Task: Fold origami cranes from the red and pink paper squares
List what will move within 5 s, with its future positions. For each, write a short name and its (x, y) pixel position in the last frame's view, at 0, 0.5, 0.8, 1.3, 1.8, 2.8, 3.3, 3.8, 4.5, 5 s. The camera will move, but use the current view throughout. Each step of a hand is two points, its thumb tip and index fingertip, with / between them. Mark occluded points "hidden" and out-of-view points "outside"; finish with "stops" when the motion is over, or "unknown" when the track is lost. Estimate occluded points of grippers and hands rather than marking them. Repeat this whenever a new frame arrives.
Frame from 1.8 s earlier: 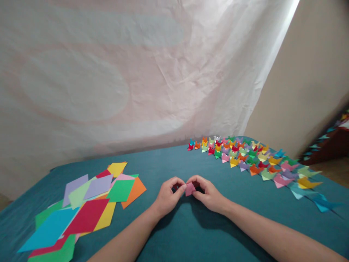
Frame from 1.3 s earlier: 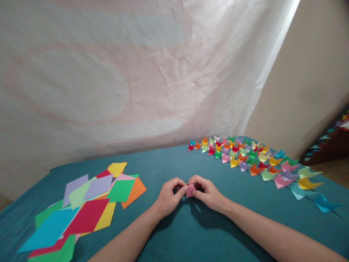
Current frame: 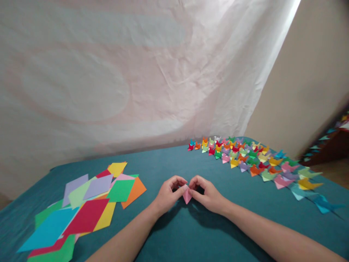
pink origami paper: (187, 194) (187, 197) (188, 195) (189, 189) (187, 190) (188, 189) stops
left hand: (188, 187)/(187, 184) (189, 187)/(190, 190) (189, 188)/(190, 191) (186, 187)/(188, 184) (183, 190)/(189, 190) (182, 194)/(190, 192) (182, 194)/(190, 191) (183, 193)/(191, 188) (188, 193)/(189, 186) (188, 193)/(189, 185)
right hand: (190, 191)/(190, 190) (192, 193)/(191, 193) (192, 191)/(191, 191) (194, 186)/(190, 186) (192, 188)/(188, 188) (196, 196)/(192, 197) (196, 196)/(193, 197) (197, 195)/(191, 194) (196, 194)/(188, 192) (196, 194)/(188, 191)

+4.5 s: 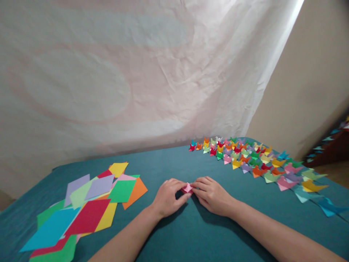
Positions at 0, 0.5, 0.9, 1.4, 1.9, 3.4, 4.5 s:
right hand: (198, 195)/(190, 193) (198, 195)/(190, 192) (198, 194)/(190, 192) (198, 197)/(189, 196) (197, 187)/(193, 184) (190, 187)/(188, 188) (190, 188)/(190, 188)

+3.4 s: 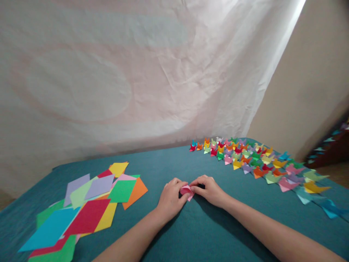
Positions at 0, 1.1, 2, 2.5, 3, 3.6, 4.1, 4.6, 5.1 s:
left hand: (190, 193)/(192, 187) (189, 189)/(192, 186) (191, 189)/(193, 187) (191, 192)/(192, 187) (191, 192)/(192, 187) (189, 192)/(192, 186) (189, 193)/(192, 187) (189, 194)/(191, 192) (191, 194)/(190, 196)
right hand: (191, 188)/(189, 189) (191, 188)/(190, 189) (190, 188)/(188, 188) (190, 187)/(188, 189) (190, 186)/(189, 189) (193, 189)/(190, 189) (192, 190)/(191, 191) (192, 192)/(192, 194) (191, 192)/(193, 194)

